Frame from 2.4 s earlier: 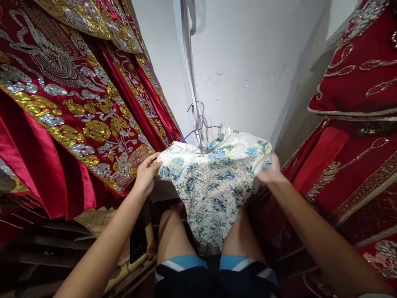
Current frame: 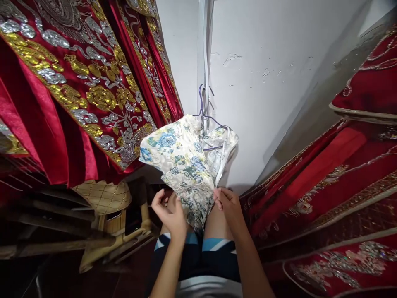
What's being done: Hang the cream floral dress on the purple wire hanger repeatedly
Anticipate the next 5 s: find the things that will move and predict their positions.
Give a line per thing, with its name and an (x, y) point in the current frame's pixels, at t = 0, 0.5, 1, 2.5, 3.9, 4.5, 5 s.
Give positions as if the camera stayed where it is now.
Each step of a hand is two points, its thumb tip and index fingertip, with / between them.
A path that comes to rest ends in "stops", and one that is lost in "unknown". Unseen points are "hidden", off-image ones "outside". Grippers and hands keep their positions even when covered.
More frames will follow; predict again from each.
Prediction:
cream floral dress: (189, 167) (202, 167) (203, 169) (219, 208) (199, 178) (205, 171) (217, 169)
purple wire hanger: (206, 128) (203, 126) (204, 118) (204, 118) (206, 130) (205, 125) (205, 120)
left hand: (180, 197)/(166, 193) (208, 196)/(208, 201) (198, 158)/(201, 149) (220, 186)/(223, 193) (167, 144)/(170, 143) (168, 133)/(176, 128) (167, 129)/(167, 133)
right hand: (215, 189)/(217, 204) (210, 153)/(210, 160) (208, 134)/(206, 143) unknown

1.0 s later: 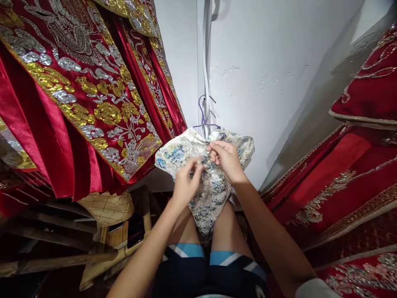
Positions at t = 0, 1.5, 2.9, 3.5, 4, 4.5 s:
cream floral dress: (206, 178) (224, 218) (202, 186) (208, 178) (221, 177) (213, 179)
purple wire hanger: (205, 127) (205, 127) (208, 137) (207, 132) (207, 128) (204, 129)
left hand: (201, 166)/(203, 157) (224, 195)/(228, 201) (169, 152)/(172, 152) (171, 142)/(178, 136) (170, 138)/(169, 142) (172, 142)/(173, 145)

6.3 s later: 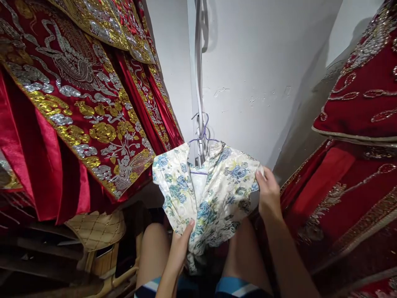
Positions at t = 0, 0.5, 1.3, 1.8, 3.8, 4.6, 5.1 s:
cream floral dress: (206, 197) (185, 188) (194, 187) (199, 192) (227, 239) (209, 226) (172, 199)
left hand: (192, 219)/(189, 210) (207, 231)/(200, 215) (208, 225)/(210, 230) (196, 172)/(198, 162) (225, 216)/(228, 224) (161, 209)/(168, 213) (145, 150)/(147, 148)
right hand: (256, 172)/(255, 166) (206, 215)/(213, 231) (211, 179)/(206, 185) (204, 163)/(202, 173) unknown

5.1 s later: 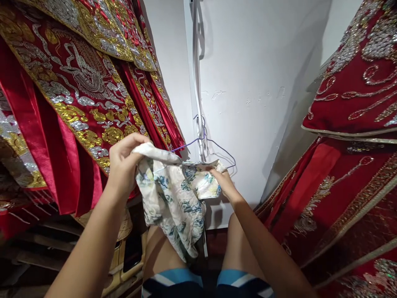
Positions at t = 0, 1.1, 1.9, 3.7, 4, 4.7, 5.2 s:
cream floral dress: (175, 195) (208, 203) (209, 198) (199, 199) (189, 199) (189, 191) (194, 193)
left hand: (151, 150)/(153, 149) (183, 151)/(178, 159) (172, 152)/(173, 151) unknown
right hand: (207, 169)/(205, 169) (244, 162)/(240, 150) (237, 164)/(228, 162) (224, 217)/(222, 231) (217, 208)/(218, 218) (211, 210)/(215, 221) (211, 213)/(214, 226)

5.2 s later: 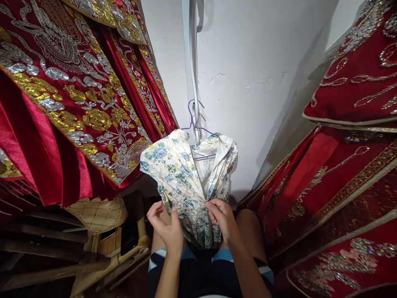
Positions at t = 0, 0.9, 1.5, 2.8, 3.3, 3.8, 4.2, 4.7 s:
cream floral dress: (189, 182) (196, 176) (193, 169) (197, 172) (191, 173) (208, 175) (218, 191) (205, 233)
left hand: (173, 208)/(162, 204) (204, 212)/(203, 216) (209, 213)/(207, 220) (189, 160)/(191, 148) (164, 135)/(166, 138) (164, 173)/(168, 176) (194, 180)/(194, 183) (202, 199)/(206, 200)
right hand: (206, 201)/(209, 213) (202, 149)/(203, 155) (204, 146)/(205, 154) (198, 149)/(200, 156) (199, 166)/(204, 171) (205, 198)/(209, 205) (207, 217)/(212, 224) (205, 218)/(199, 226)

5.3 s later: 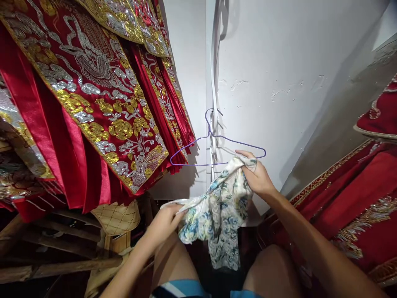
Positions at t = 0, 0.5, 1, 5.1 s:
cream floral dress: (220, 207) (211, 190) (208, 196) (217, 187)
left hand: (185, 209)/(186, 217) (170, 169)/(174, 166) (166, 172)/(170, 170) (207, 211)/(197, 202)
right hand: (240, 166)/(234, 155) (234, 165)/(238, 171) (234, 167)/(240, 173) (287, 148)/(279, 151)

